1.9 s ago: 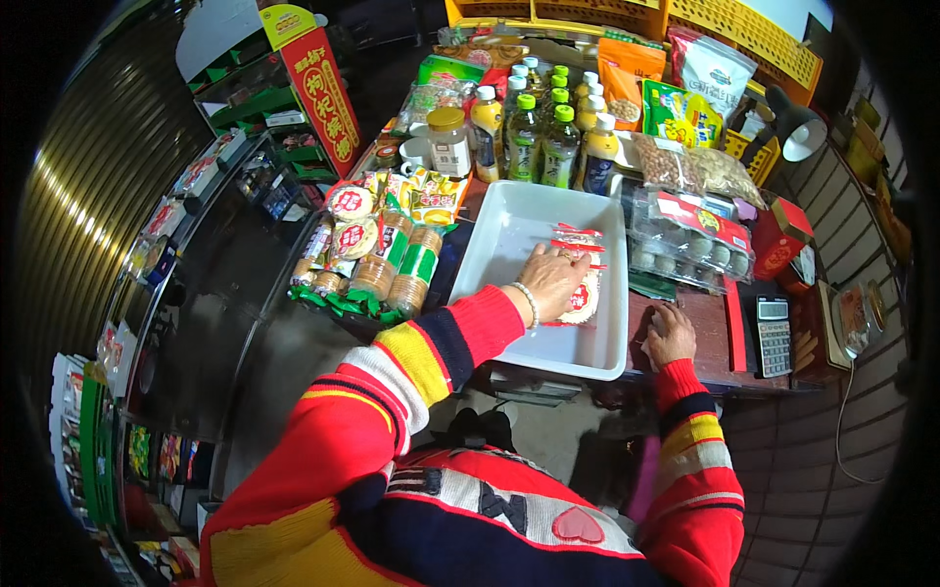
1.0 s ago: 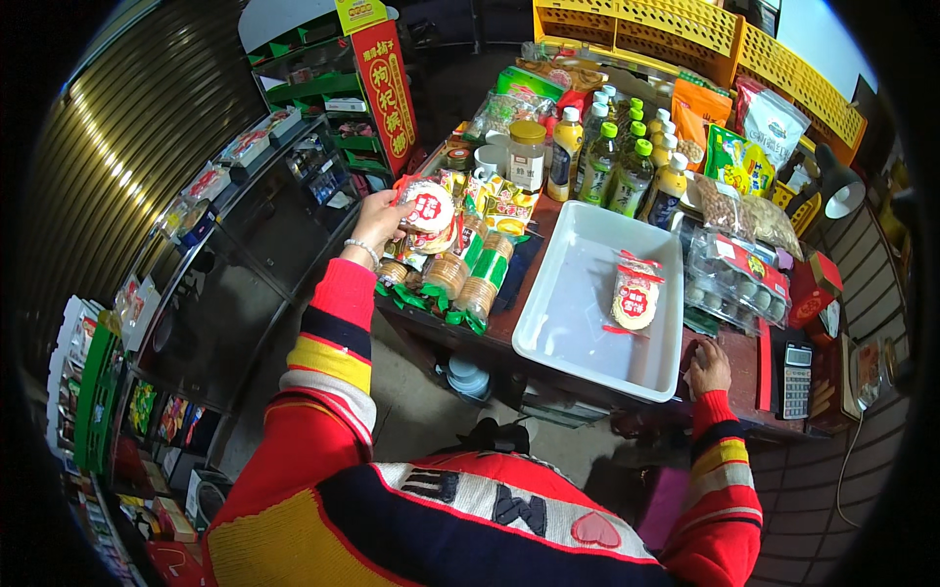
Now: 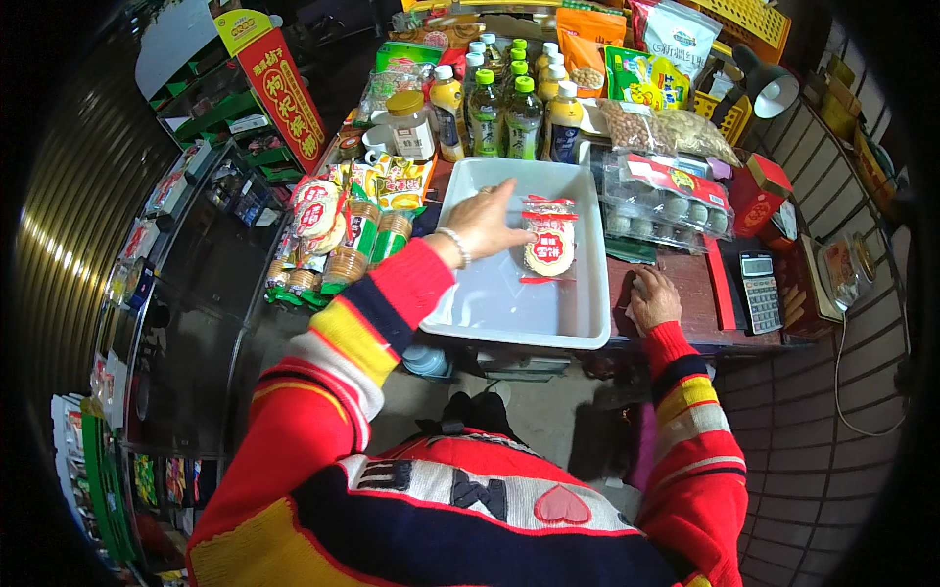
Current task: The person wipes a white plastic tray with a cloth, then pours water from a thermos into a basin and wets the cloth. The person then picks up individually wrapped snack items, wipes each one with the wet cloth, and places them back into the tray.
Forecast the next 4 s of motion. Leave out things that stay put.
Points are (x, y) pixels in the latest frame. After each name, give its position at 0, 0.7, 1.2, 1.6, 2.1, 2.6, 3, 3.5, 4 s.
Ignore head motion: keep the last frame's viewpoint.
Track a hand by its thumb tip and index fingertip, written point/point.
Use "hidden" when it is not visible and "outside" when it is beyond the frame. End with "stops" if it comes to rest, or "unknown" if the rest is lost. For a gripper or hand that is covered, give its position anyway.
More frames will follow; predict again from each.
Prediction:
red-and-white wrapped rice cracker: (548, 247) (542, 242) (322, 184) (317, 203) stops
red-and-white wrapped rice cracker: hidden (557, 231) (557, 231) (557, 231) (557, 231) (557, 231) (550, 231) (552, 225) (336, 160)
left hand: (525, 235)/(509, 178) (548, 233)/(535, 220) (314, 177)/(309, 170) (304, 191)/(295, 191) (315, 229)/(300, 212) (467, 225)/(456, 200) (558, 241)/(514, 209) (551, 226)/(542, 232) (322, 170)/(328, 165)

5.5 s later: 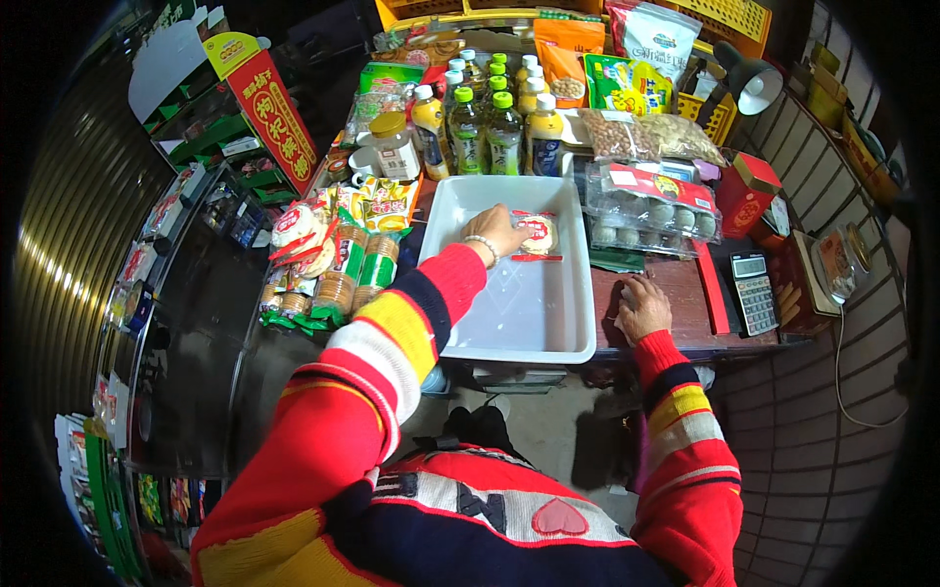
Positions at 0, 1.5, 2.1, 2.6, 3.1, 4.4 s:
small red-and-white wrapped rice cracker: (535, 235) (293, 208) (286, 214) stops
white plastic tray: (508, 269) (508, 269) (508, 269) (507, 267) (493, 269) (486, 281)
white and pink cloth: hidden hidden hidden (629, 321) hidden (397, 305)
left hand: (533, 234)/(501, 222) (282, 211)/(280, 220) (379, 300)/(373, 280) (439, 302)/(446, 295) (419, 344)/(419, 317) (407, 391)/(400, 328)

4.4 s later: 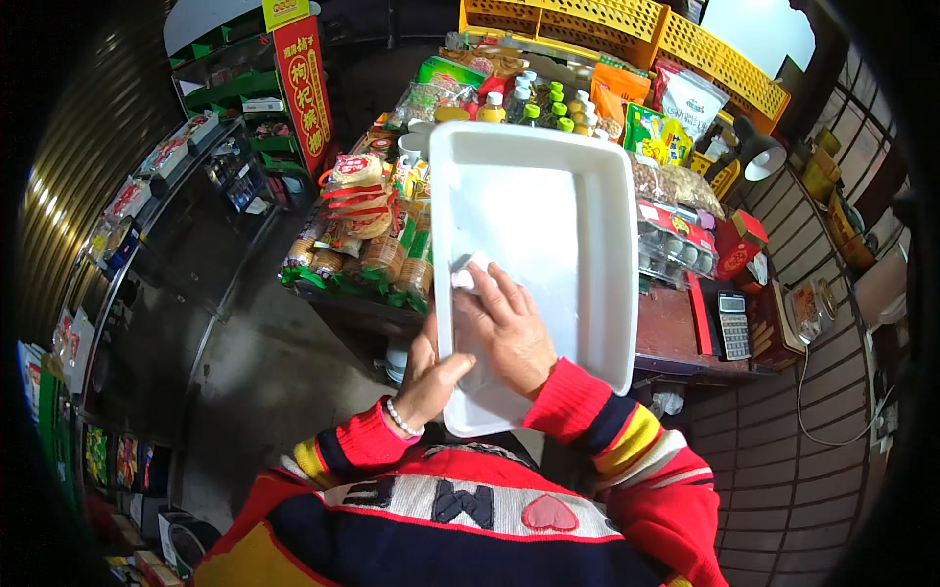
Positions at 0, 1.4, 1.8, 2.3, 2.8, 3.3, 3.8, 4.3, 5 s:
white plastic tray: (532, 271) (533, 300) (540, 305) (566, 269) (550, 266) (563, 303) (595, 318) (582, 316) (578, 283)
white and pink cloth: (467, 274) (542, 312) (558, 299) (474, 399) (569, 360) (659, 212) (600, 256) (600, 251) (495, 372)
left hand: (465, 356)/(461, 297) (469, 377)/(472, 336) (468, 394)/(459, 324) (503, 347)/(482, 284) (480, 347)/(469, 282) (480, 383)/(484, 328) (514, 376)/(524, 326) (507, 379)/(518, 333) (522, 335)/(513, 305)
right hand: (480, 324)/(465, 283) (547, 335)/(537, 311) (565, 323)/(561, 311) (486, 397)/(479, 350) (573, 374)/(570, 348) (647, 243)/(659, 206) (604, 267)/(625, 227) (600, 281)/(608, 245) (500, 360)/(503, 329)

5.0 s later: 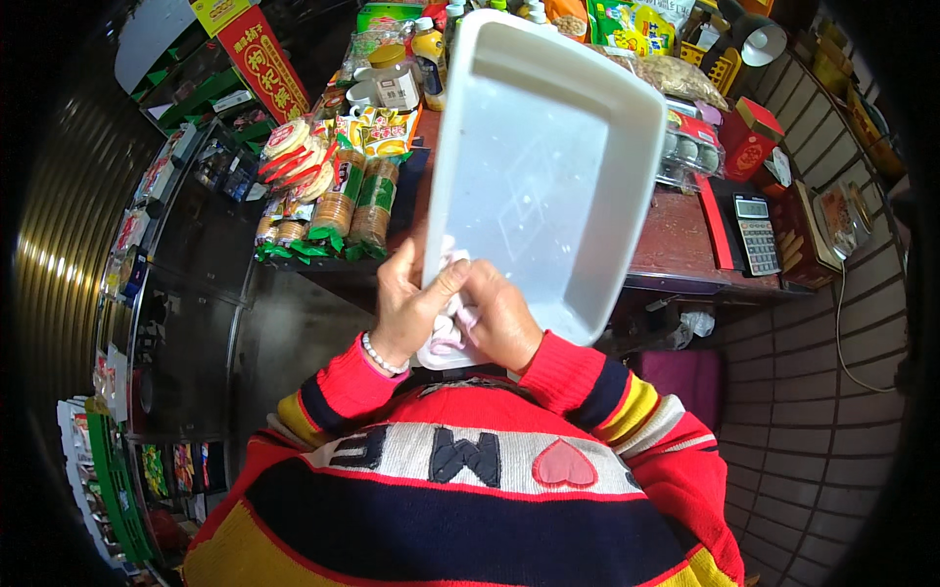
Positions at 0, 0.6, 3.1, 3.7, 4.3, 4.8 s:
white plastic tray: (533, 198) (514, 157) hidden hidden (479, 95) (500, 151)
white and pink cloth: (452, 316) (456, 324) (658, 75) (573, 156) (613, 202) (607, 285)
left hand: (465, 271)/(455, 237) (435, 234)/(422, 192) unknown
right hand: (458, 301)/(454, 266) (481, 335)/(462, 309) (667, 73)/(647, 76) (581, 143)/(554, 136) (597, 215)/(594, 185) (614, 278)/(612, 238)

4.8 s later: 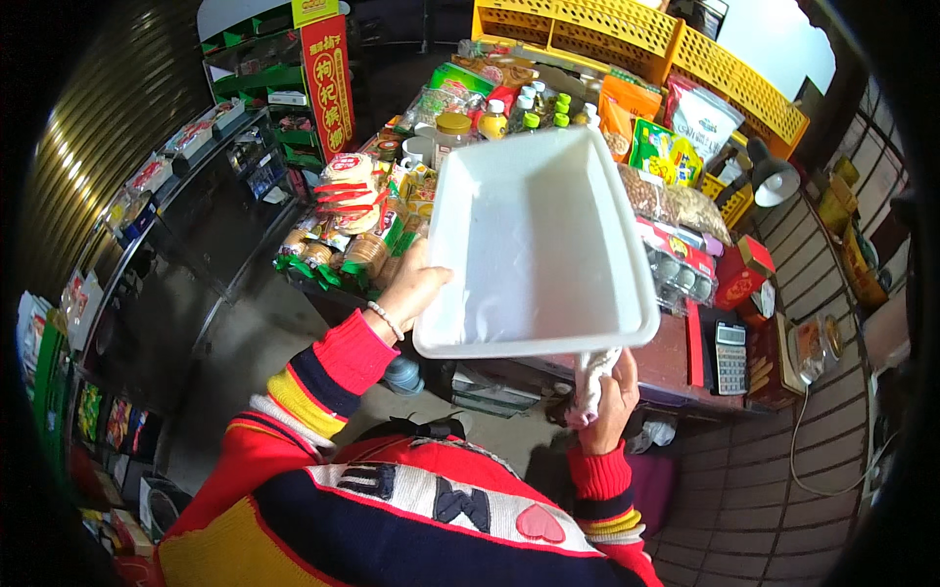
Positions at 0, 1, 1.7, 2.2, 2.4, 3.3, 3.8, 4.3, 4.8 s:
white plastic tray: (529, 247) (506, 279) (502, 271) (501, 264) (507, 266) (506, 275) stops
white and pink cloth: (592, 382) (576, 406) (568, 354) (598, 397) (605, 397) (603, 366) (653, 383) (460, 524) (322, 494)
left hand: (449, 271)/(451, 248) (448, 266)/(435, 252) (434, 316)/(415, 287) (441, 312)/(439, 290) (443, 314)/(441, 288) (360, 313)/(376, 297) (287, 247)/(311, 253) (268, 243)/(282, 259) (282, 302)/(286, 315)
right hand: (600, 377)/(606, 344) (589, 391)/(578, 376) (559, 349)/(563, 315) (580, 365)/(582, 346) (593, 349)/(612, 342) (608, 347)/(610, 334) (652, 365)/(657, 356) (468, 505)/(460, 515) (335, 485)/(332, 499)

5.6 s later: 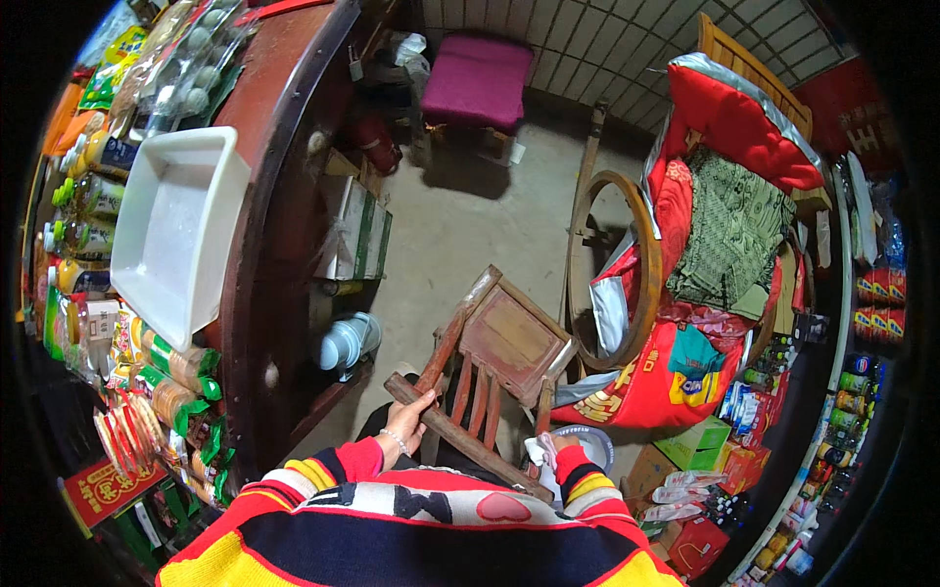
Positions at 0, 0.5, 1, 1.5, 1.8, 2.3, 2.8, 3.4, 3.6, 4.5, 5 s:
white and pink cloth: (542, 455) (526, 466) (492, 416) (475, 329) (477, 314) (508, 473) (558, 445) stops
small wooden chair: (492, 367) (492, 366) (484, 305) (511, 233) (519, 232) (505, 235) (518, 246) stops
light blue thermos: (350, 342) (350, 342) (350, 342) (350, 342) (350, 342) (350, 342) (350, 342) (350, 342) (350, 342) (360, 345) (411, 390)
left hand: (430, 393)/(428, 387) (416, 397)/(411, 379) (417, 283)/(418, 263) (462, 187)/(432, 165) (462, 226)/(449, 212) (453, 252)/(435, 243) (390, 408)/(385, 406) (349, 374)/(325, 371) (339, 373)/(321, 373) (369, 365)/(368, 366) (415, 409)/(415, 410)
right hand: (549, 435)/(549, 443) (532, 445)/(528, 452) (492, 402)/(485, 406) (492, 321)/(482, 315) (490, 327)/(487, 318) (514, 490)/(509, 481) (555, 496)/(558, 491) (470, 503)/(468, 497) (467, 501)/(466, 495) (459, 504)/(458, 499) (435, 463)/(442, 444)

